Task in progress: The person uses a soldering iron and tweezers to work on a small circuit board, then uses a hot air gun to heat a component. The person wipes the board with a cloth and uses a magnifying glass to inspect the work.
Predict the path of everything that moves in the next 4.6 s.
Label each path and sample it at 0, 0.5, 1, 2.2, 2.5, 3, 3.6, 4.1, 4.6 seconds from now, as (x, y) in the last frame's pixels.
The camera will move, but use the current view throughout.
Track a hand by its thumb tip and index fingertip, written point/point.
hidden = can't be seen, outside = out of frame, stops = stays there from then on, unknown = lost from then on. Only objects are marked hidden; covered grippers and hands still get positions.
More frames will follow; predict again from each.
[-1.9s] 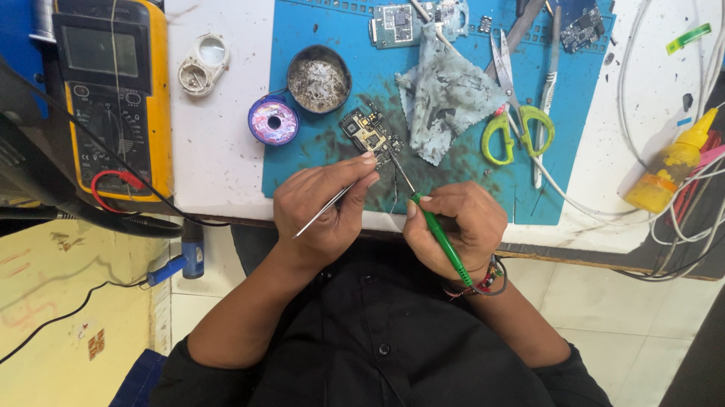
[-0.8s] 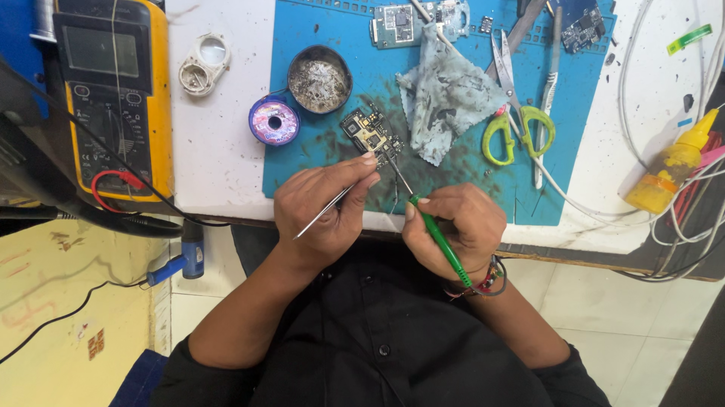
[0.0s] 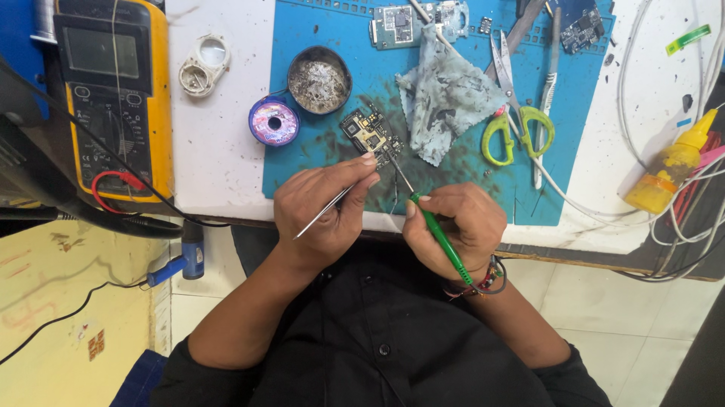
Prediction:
green soldering iron: (434, 230) (433, 229) (433, 228) (594, 276) hidden hidden hidden hidden hidden
metal tweezers: (333, 205) (332, 204) (333, 203) (315, 212) (318, 213) (321, 204) (329, 204) (391, 253) (449, 211)
left hand: (376, 176)/(369, 166) (376, 176)/(369, 166) (375, 175)/(368, 165) (357, 187)/(348, 174) (363, 187)/(355, 177) (364, 180)/(358, 172) (377, 190)/(362, 177) (424, 269)/(406, 213) (362, 152)/(379, 93)
right hand: (412, 203)/(428, 202) (410, 203)/(426, 202) (410, 202)/(426, 200) (569, 223)/(576, 229) outside outside outside (408, 222)/(419, 198) (428, 189)/(431, 170)

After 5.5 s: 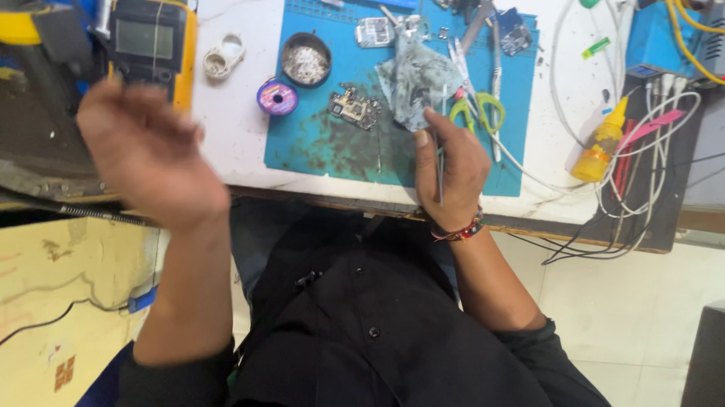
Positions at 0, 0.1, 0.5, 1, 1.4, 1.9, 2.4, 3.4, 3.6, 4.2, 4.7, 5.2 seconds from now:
black and yellow hot air gun: (48, 86) (48, 86) (54, 79) (14, 152) (204, 205) (250, 160) (335, 40) (305, 35) (308, 35) (313, 32) stops
left hand: (101, 120)/(131, 97) (51, 155)/(117, 129) (34, 128)/(96, 107) outside/(36, 143) (134, 229)/(159, 204) (295, 127)/(285, 146) outside/(342, 38) (327, 5)/(331, 35) (332, 5)/(335, 39) stops
right hand: (423, 132)/(430, 111) (419, 135)/(425, 115) (413, 137)/(419, 118) (412, 140)/(416, 121) (418, 139)/(426, 119) (421, 142)/(433, 125) (424, 140)/(429, 126) (426, 145)/(431, 129) (418, 146)/(422, 132) stops

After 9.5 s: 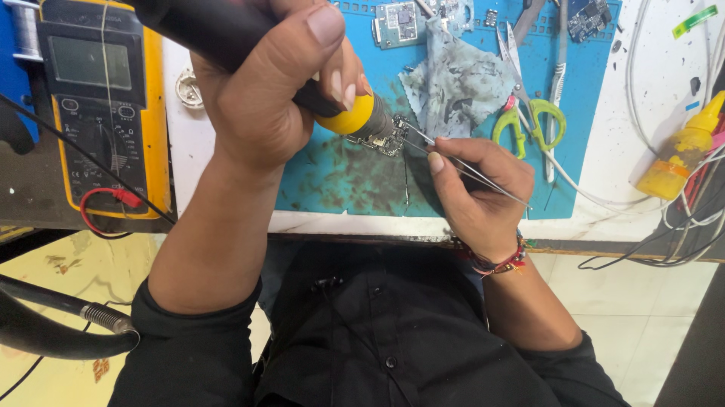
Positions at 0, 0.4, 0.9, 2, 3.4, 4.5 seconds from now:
metal tweezers: (464, 165) (464, 164) (464, 163) (490, 168) (493, 173) (456, 188)
small black and gold circuit board: (377, 138) (377, 138) (377, 138) (377, 138) (380, 151) (381, 158)
black and yellow hot air gun: (293, 78) (292, 79) (292, 78) (142, 256) (7, 179) (7, 179)
left hand: (316, 19)/(322, 69) (316, 20)/(321, 69) (316, 20)/(318, 69) outside/(103, 254) (372, 168)/(380, 113) (388, 179)/(366, 138)
right hand: (438, 155)/(444, 140) (438, 154)/(443, 140) (437, 154)/(442, 140) (463, 156)/(473, 136) (472, 164)/(484, 141) (428, 178)/(433, 156)

